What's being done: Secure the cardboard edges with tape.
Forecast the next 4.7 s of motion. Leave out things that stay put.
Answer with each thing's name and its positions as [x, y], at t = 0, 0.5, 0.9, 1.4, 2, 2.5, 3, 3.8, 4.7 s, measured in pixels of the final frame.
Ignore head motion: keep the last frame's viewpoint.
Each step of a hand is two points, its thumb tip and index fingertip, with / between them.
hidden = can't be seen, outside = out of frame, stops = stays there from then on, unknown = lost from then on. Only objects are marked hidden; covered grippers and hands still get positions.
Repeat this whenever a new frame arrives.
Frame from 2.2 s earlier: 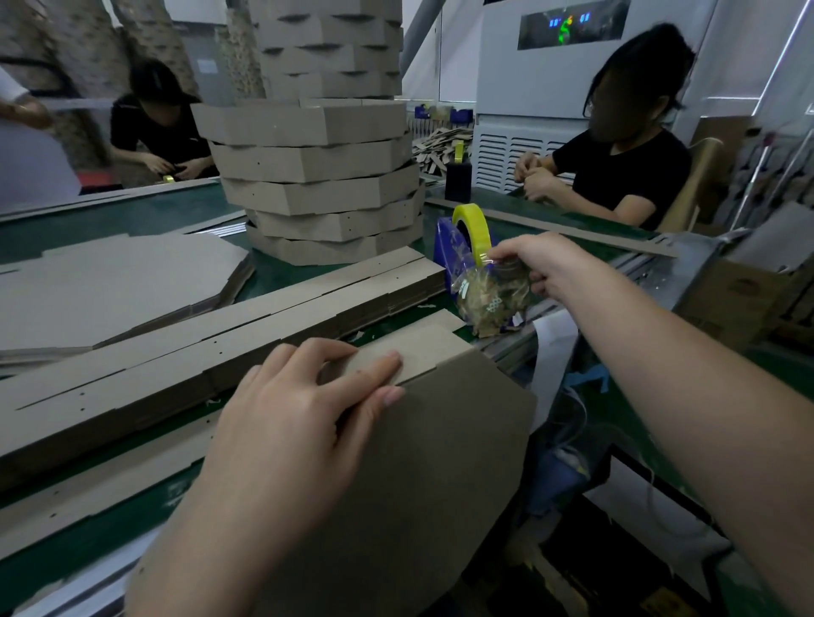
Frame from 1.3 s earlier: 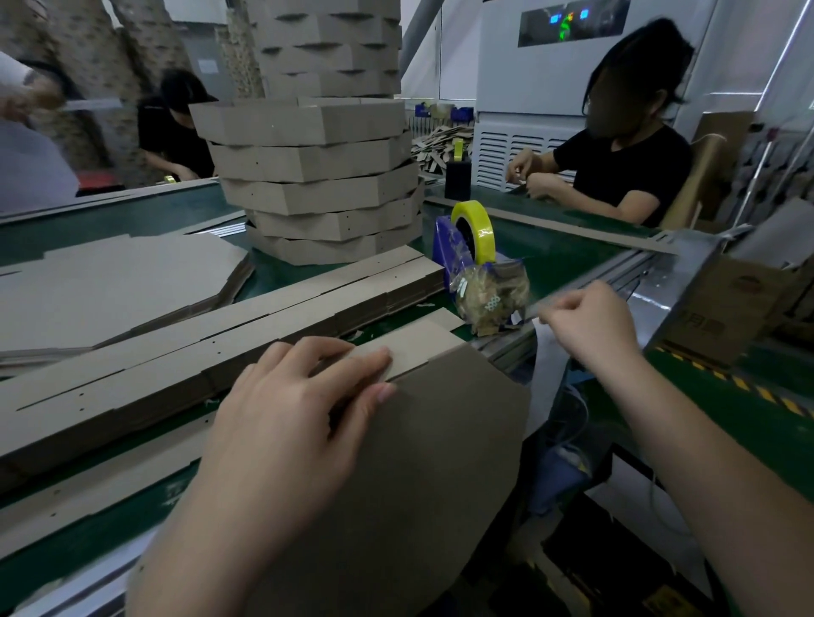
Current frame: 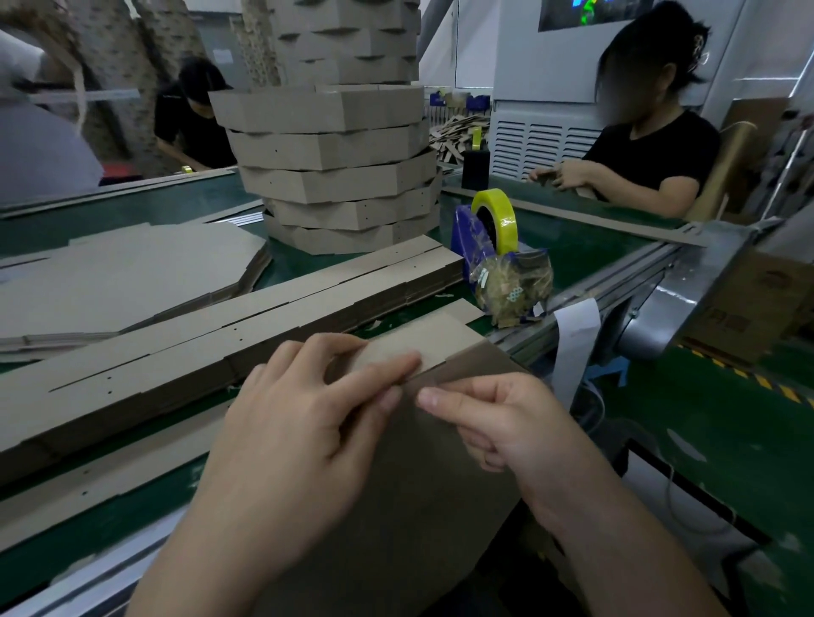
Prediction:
octagonal cardboard box: [375, 471] [367, 477] [362, 476] [413, 467] [372, 467] [358, 466] [358, 462] [353, 475] [347, 472]
piece of clear tape: hidden hidden hidden hidden hidden [517, 232] [546, 303] [424, 348] [419, 371]
left hand: [395, 388]/[418, 355] [417, 378]/[399, 373] [405, 424]/[379, 359] [436, 403]/[421, 319] [422, 365]/[434, 343] [405, 352]/[415, 340] [402, 360]/[410, 342] [395, 374]/[390, 353] [421, 340]/[406, 346]
right hand: [416, 390]/[410, 408] [423, 383]/[417, 436] [456, 401]/[475, 336] [541, 318]/[515, 312] [539, 228]/[530, 224] [522, 237]/[519, 237] [553, 296]/[556, 316] [437, 353]/[430, 379] [422, 378]/[406, 394]

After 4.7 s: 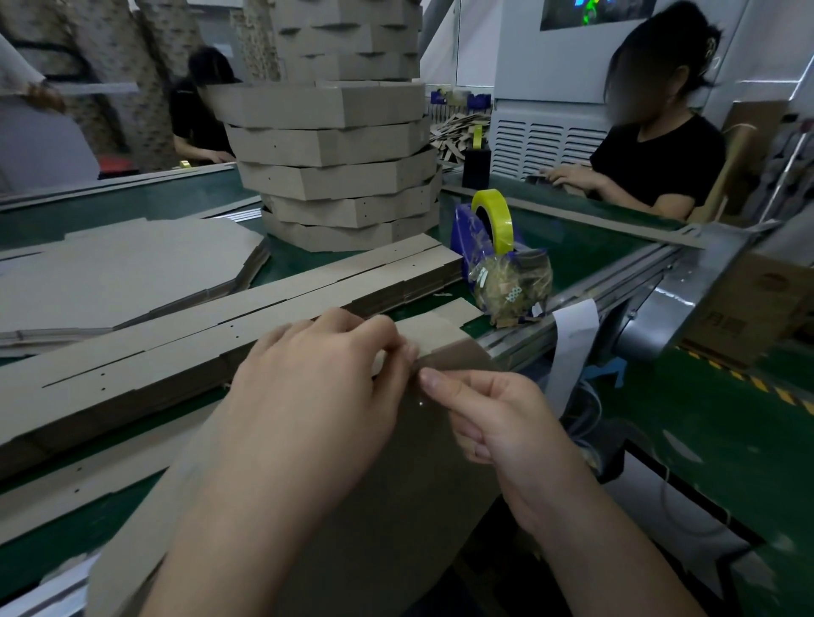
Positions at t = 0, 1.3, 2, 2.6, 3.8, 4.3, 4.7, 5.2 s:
octagonal cardboard box: [343, 473] [333, 487] [345, 488] [351, 488] [339, 486] [306, 490] [316, 504] [315, 492]
piece of clear tape: [417, 371] [390, 352] [409, 360] [418, 364] [383, 357] hidden hidden hidden
left hand: [420, 340]/[405, 346] [414, 403]/[352, 358] [430, 416]/[367, 368] [439, 421]/[376, 369] [414, 409]/[358, 362] [355, 357]/[339, 293] [352, 358]/[326, 312] [351, 362]/[323, 335]
right hand: [421, 379]/[404, 395] [397, 336]/[389, 330] [405, 350]/[401, 349] [419, 363]/[417, 354] [370, 334]/[379, 341] [335, 315]/[325, 317] [311, 304]/[307, 310] [177, 316]/[187, 309]

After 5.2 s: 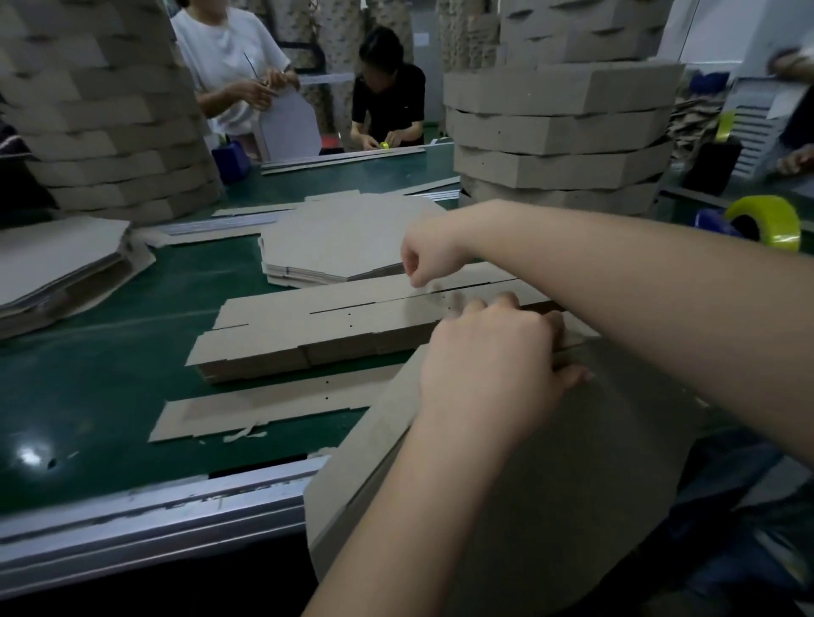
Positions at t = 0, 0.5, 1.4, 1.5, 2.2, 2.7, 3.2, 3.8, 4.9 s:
octagonal cardboard box: [528, 473] [514, 470] [521, 462] [512, 462] [646, 488] [709, 507] [711, 498] [733, 504] [723, 512]
long creased cardboard strip: [452, 298] [438, 301] [412, 223] [429, 209] outside outside outside outside outside
left hand: [593, 360]/[555, 326] [585, 351]/[538, 342] [596, 362]/[564, 313] [594, 362]/[559, 308] [654, 384]/[585, 270] [649, 452]/[594, 344] [610, 452]/[570, 350] [629, 466]/[589, 362] [626, 467]/[586, 365]
right hand: [406, 278]/[410, 274] [381, 297]/[411, 290] [363, 261]/[357, 205] [381, 247]/[378, 185] outside outside outside outside outside

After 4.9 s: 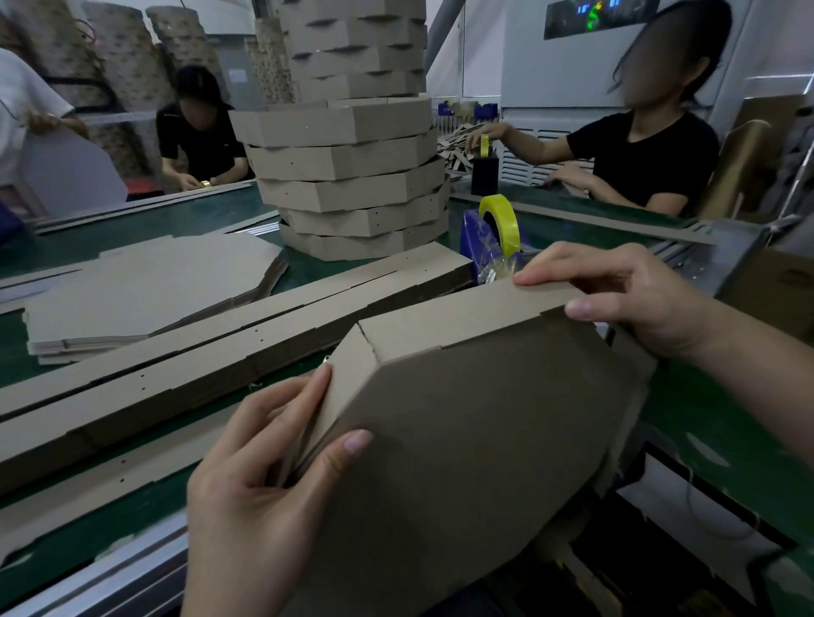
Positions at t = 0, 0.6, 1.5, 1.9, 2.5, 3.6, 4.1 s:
octagonal cardboard box: [445, 452] [443, 457] [430, 453] [430, 449] [430, 453] [416, 454] [419, 450]
long creased cardboard strip: [553, 293] [532, 312] [489, 308] [482, 305] [487, 309] [473, 313] [477, 311]
piece of clear tape: hidden hidden hidden hidden hidden [525, 248] [537, 234]
left hand: [366, 443]/[337, 364] [414, 396]/[401, 322] [433, 336]/[430, 313] [424, 337]/[423, 315] [434, 364]/[439, 324] [407, 363]/[419, 324] [414, 360]/[425, 322]
right hand: [567, 305]/[513, 282] [544, 324]/[501, 303] [478, 305]/[450, 302] [465, 306]/[441, 303] [470, 312]/[439, 306] [530, 247]/[533, 254] [542, 240]/[548, 243]

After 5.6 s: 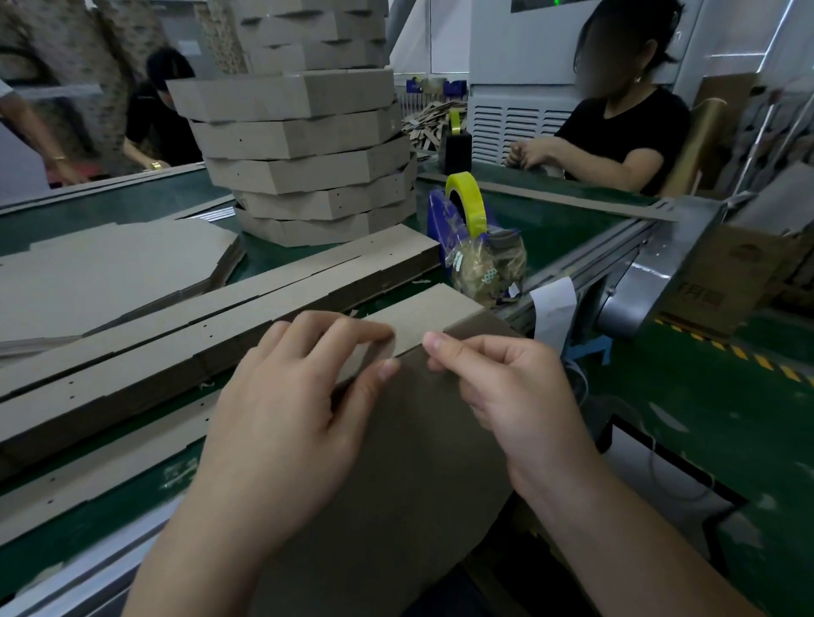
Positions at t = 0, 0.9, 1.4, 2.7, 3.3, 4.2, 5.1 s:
octagonal cardboard box: [369, 452] [365, 450] [373, 457] [363, 443] [355, 437] [355, 439] [346, 454]
long creased cardboard strip: [452, 303] [454, 302] [437, 330] [452, 296] [449, 301] [452, 305] [459, 318]
piece of clear tape: [412, 337] [426, 357] [412, 327] hidden hidden hidden hidden
piece of clear tape: hidden hidden hidden hidden [496, 216] [363, 241] [332, 343]
left hand: [391, 360]/[393, 335] [428, 346]/[409, 357] [427, 399]/[402, 338] [339, 366]/[321, 302] [348, 359]/[324, 298] [385, 374]/[317, 312] [362, 374]/[311, 380]
right hand: [426, 334]/[431, 370] [425, 365]/[430, 407] [422, 299]/[405, 304] [496, 216]/[495, 236] [499, 220]/[498, 224] [368, 239]/[372, 261] [337, 341]/[384, 338]

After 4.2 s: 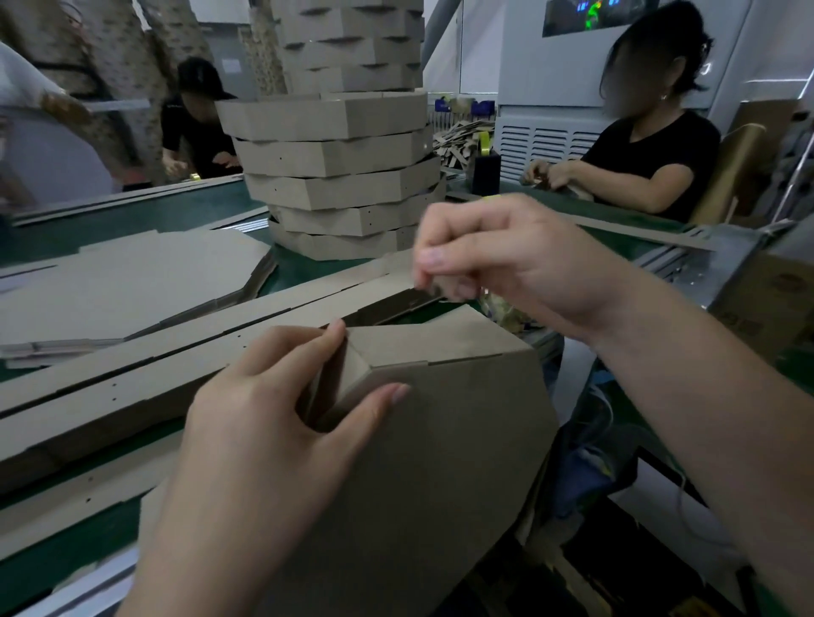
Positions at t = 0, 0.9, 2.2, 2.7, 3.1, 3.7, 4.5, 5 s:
octagonal cardboard box: [388, 464] [381, 480] [379, 465] [383, 463] [382, 476] [377, 482] [377, 486] [368, 497]
long creased cardboard strip: [490, 335] [499, 351] [482, 335] [486, 336] [502, 350] [504, 355] [511, 357] [470, 351]
piece of clear tape: [407, 270] [370, 367] [376, 347] [373, 351] [395, 362] hidden hidden hidden
piece of clear tape: hidden hidden [524, 234] [563, 301] [388, 277] [383, 346] [385, 356] hidden
left hand: [421, 401]/[354, 333] [399, 401]/[348, 402] [388, 377]/[379, 344] [410, 375]/[349, 375] [435, 395]/[346, 387] [440, 405]/[386, 337] [424, 399]/[380, 366] [385, 416]/[360, 360]
right hand: [411, 267]/[415, 289] [374, 364]/[420, 364] [525, 233]/[526, 237] [573, 287]/[585, 308] [401, 282]/[416, 299] [407, 340]/[420, 349] [370, 344]/[445, 357] [469, 404]/[436, 355]

